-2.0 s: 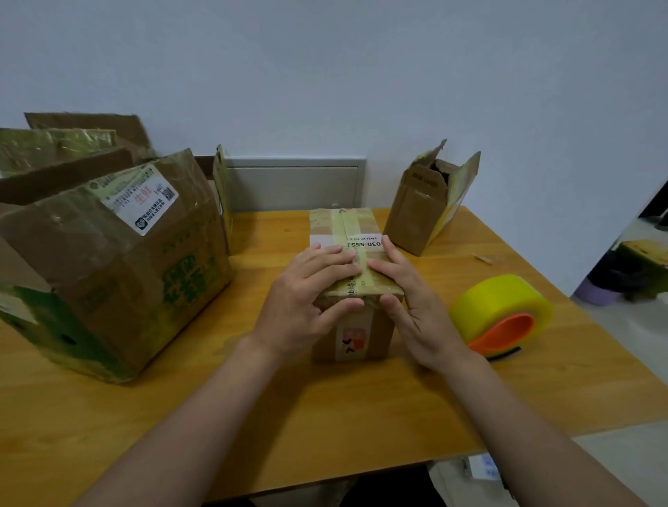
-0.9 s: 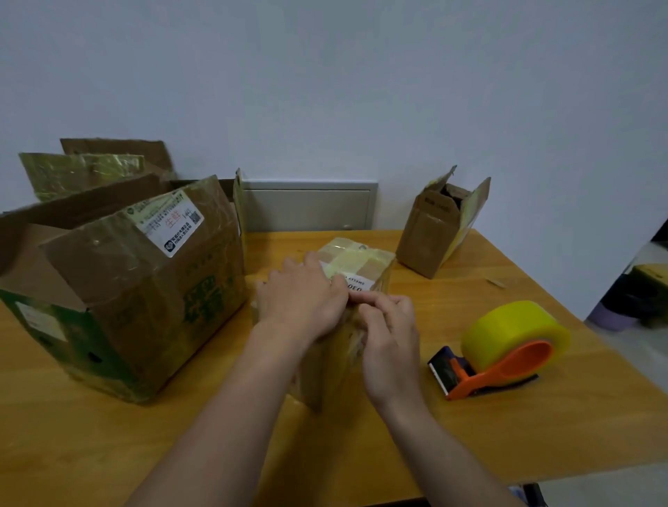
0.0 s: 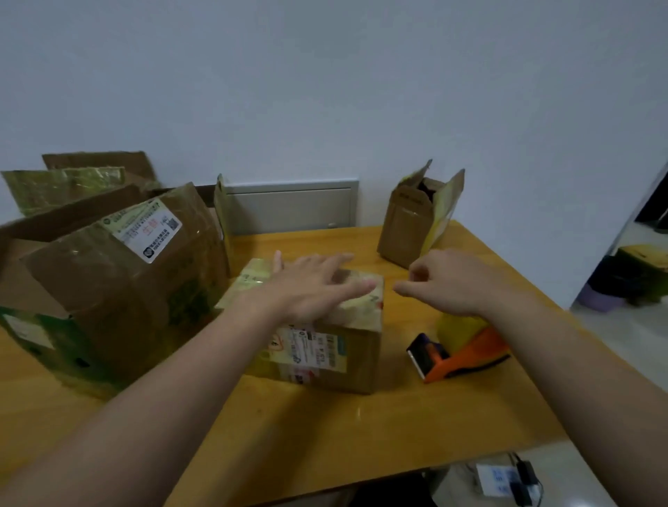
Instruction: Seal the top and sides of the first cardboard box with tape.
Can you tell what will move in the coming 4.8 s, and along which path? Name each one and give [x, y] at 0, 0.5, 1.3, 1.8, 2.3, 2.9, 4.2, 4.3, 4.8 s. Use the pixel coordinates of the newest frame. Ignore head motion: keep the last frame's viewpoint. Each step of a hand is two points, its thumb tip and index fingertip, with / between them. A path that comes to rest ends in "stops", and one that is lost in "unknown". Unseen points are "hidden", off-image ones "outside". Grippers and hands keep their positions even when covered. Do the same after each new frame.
taped cardboard box with white band: [305, 324] [316, 309] [321, 287] stops
orange tape dispenser with yellow roll: [467, 345] [507, 337] [479, 383] [434, 387] [424, 386] [419, 388] [478, 311] [490, 306] [446, 287]
left hand: [375, 278]/[356, 259] [398, 293]/[368, 261] [404, 359]/[409, 331] [373, 363]/[371, 359] [354, 372]/[358, 368] [351, 372]/[346, 381] [322, 303]/[319, 310] [319, 301]/[318, 307] [314, 303]/[302, 305]
right hand: [387, 281]/[419, 297] [450, 313]/[486, 308] [426, 366]/[458, 349] [404, 368]/[429, 351] [393, 359]/[408, 345] [388, 365]/[408, 356] [421, 289]/[440, 275] [422, 288]/[449, 272] [407, 293]/[456, 268]

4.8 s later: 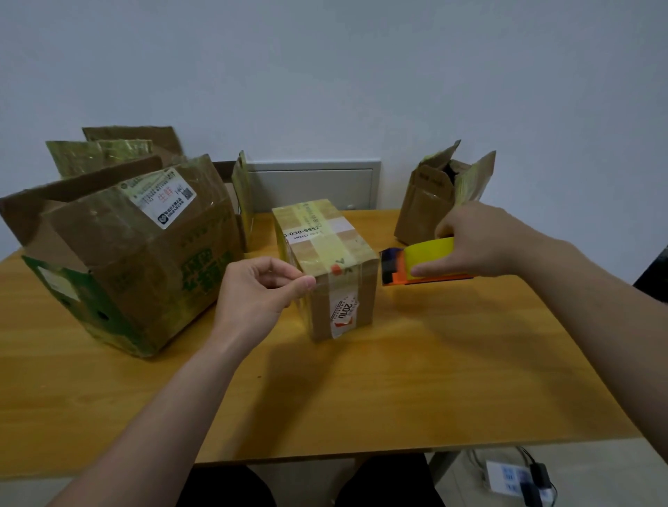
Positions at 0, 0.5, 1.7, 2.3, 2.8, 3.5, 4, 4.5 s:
orange tape dispenser with yellow roll: [433, 261] [423, 251] [428, 269] [427, 273] [428, 277] [437, 287] [461, 295] [448, 289]
left hand: [313, 277]/[302, 279] [311, 270]/[303, 276] [310, 273]/[312, 277] [310, 271]/[296, 286] [380, 242]/[389, 218] [377, 241]/[369, 273] [374, 241]/[371, 269] [371, 237]/[364, 262]
right hand: [407, 272]/[464, 251] [401, 257]/[443, 244] [395, 256]/[424, 254] [394, 260]/[421, 259] [394, 266]/[432, 260] [420, 238]/[409, 249] [470, 249]/[463, 275] [479, 261]/[461, 286]

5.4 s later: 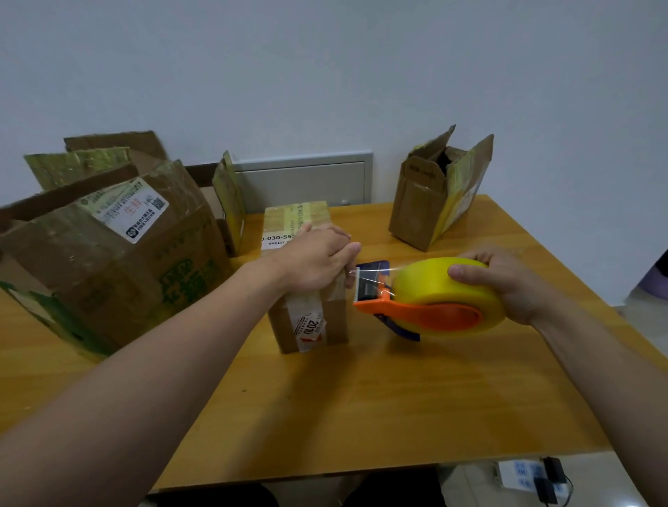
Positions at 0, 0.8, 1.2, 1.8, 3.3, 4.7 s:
taped cardboard box with white band: [304, 276] [304, 275] [303, 276] [303, 280] [284, 276] [290, 269]
orange tape dispenser with yellow roll: [436, 298] [428, 307] [446, 304] [456, 287] [439, 294] [439, 294]
left hand: [353, 243]/[349, 275] [354, 242]/[349, 252] [356, 245]/[348, 265] [359, 231]/[350, 278] [257, 286]/[248, 278] [255, 277]/[259, 260]
right hand: [458, 274]/[446, 292] [453, 286]/[441, 303] [500, 285]/[466, 293] [445, 243]/[454, 268] [323, 286]/[335, 268] [337, 268]/[337, 263]

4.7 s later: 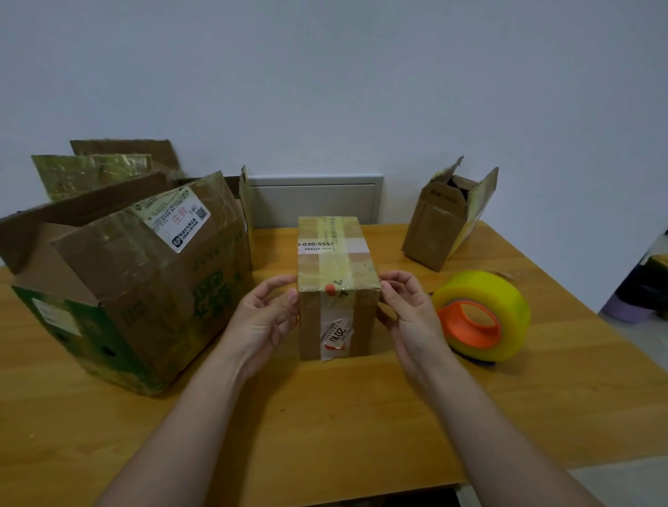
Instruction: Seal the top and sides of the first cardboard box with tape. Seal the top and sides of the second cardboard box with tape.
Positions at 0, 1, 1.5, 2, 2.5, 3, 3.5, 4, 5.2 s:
taped cardboard box with white band: [336, 284] [342, 286] [335, 298] [334, 300] [330, 298] [349, 241] [359, 218] [358, 211] [358, 211]
small brown cardboard box with shipping label: [448, 217] [448, 217] [448, 217] [448, 217] [448, 217] [444, 221] [445, 225] [423, 210] [321, 304]
left hand: [306, 291]/[302, 275] [364, 297]/[343, 281] [295, 249]/[301, 266] [312, 291]/[304, 262] [319, 307]/[297, 261] [356, 237]/[324, 207] [357, 217]/[352, 186] [437, 205]/[417, 158] [292, 327]/[244, 265]
right hand: [380, 284]/[379, 279] [353, 229]/[363, 216] [355, 239]/[366, 227] [375, 256]/[369, 243] [377, 239]/[371, 229] [448, 206]/[456, 168] [458, 204]/[466, 207] [460, 194]/[465, 195] [365, 249]/[378, 268]

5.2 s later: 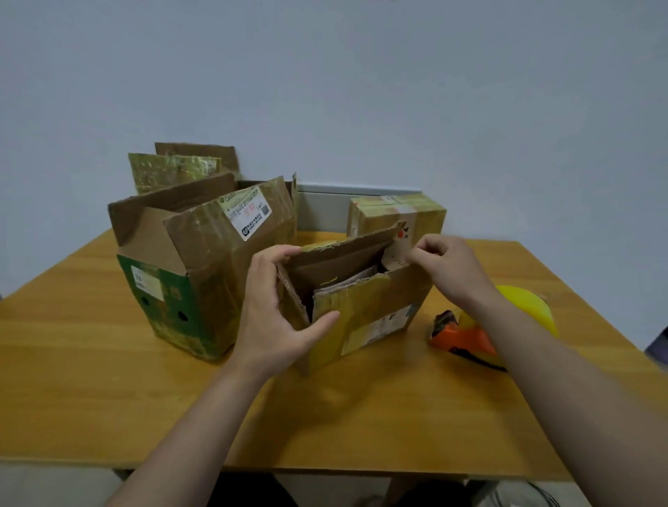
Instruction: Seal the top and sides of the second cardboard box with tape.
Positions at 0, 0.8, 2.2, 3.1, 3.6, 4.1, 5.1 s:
orange tape dispenser with yellow roll: [496, 327] [496, 327] [496, 327] [501, 329] [531, 305] [532, 229] [438, 207]
small brown cardboard box with shipping label: [357, 301] [359, 294] [358, 293] [364, 300] [369, 302] [378, 315] [378, 315]
left hand: [339, 310]/[303, 254] [334, 256]/[315, 238] [378, 263]/[352, 232] [403, 300]/[391, 247] [411, 303]/[398, 244] [421, 227]/[400, 232] [350, 178]/[346, 187]
right hand: [405, 253]/[415, 271] [393, 258]/[419, 273] [386, 261]/[385, 236] [482, 296]/[515, 315] [528, 268]/[548, 292] [549, 199]/[543, 230] [425, 162]/[434, 193]

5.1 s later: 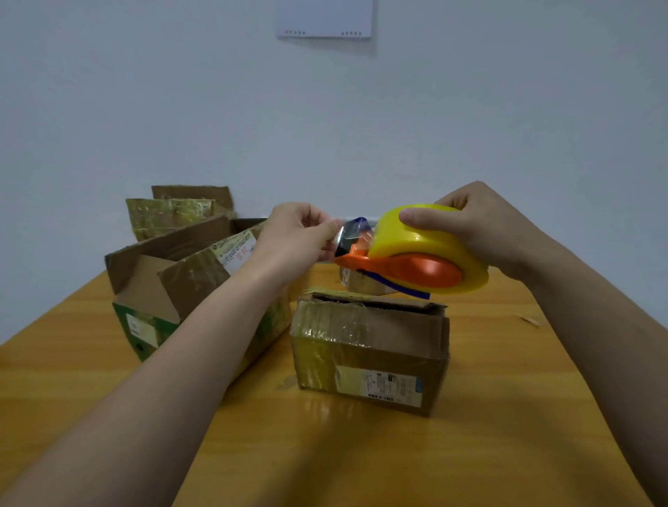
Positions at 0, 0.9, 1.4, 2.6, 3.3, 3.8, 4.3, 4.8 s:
orange tape dispenser with yellow roll: [417, 251] [416, 238] [445, 268] [411, 287] [381, 281] [369, 274] [372, 277] [376, 278]
left hand: [335, 223]/[332, 232] [312, 205]/[306, 218] [310, 230]/[302, 244] [308, 280]/[305, 292] [292, 294]/[289, 302] [296, 305]/[300, 315] [302, 313]/[305, 328] [342, 318]/[327, 272]
right hand: [399, 215]/[413, 236] [415, 185]/[405, 205] [416, 196]/[420, 220] [432, 252]/[431, 284] [409, 232]/[390, 253] [390, 222]/[381, 249] [391, 225]/[384, 249] [392, 229]/[393, 259]

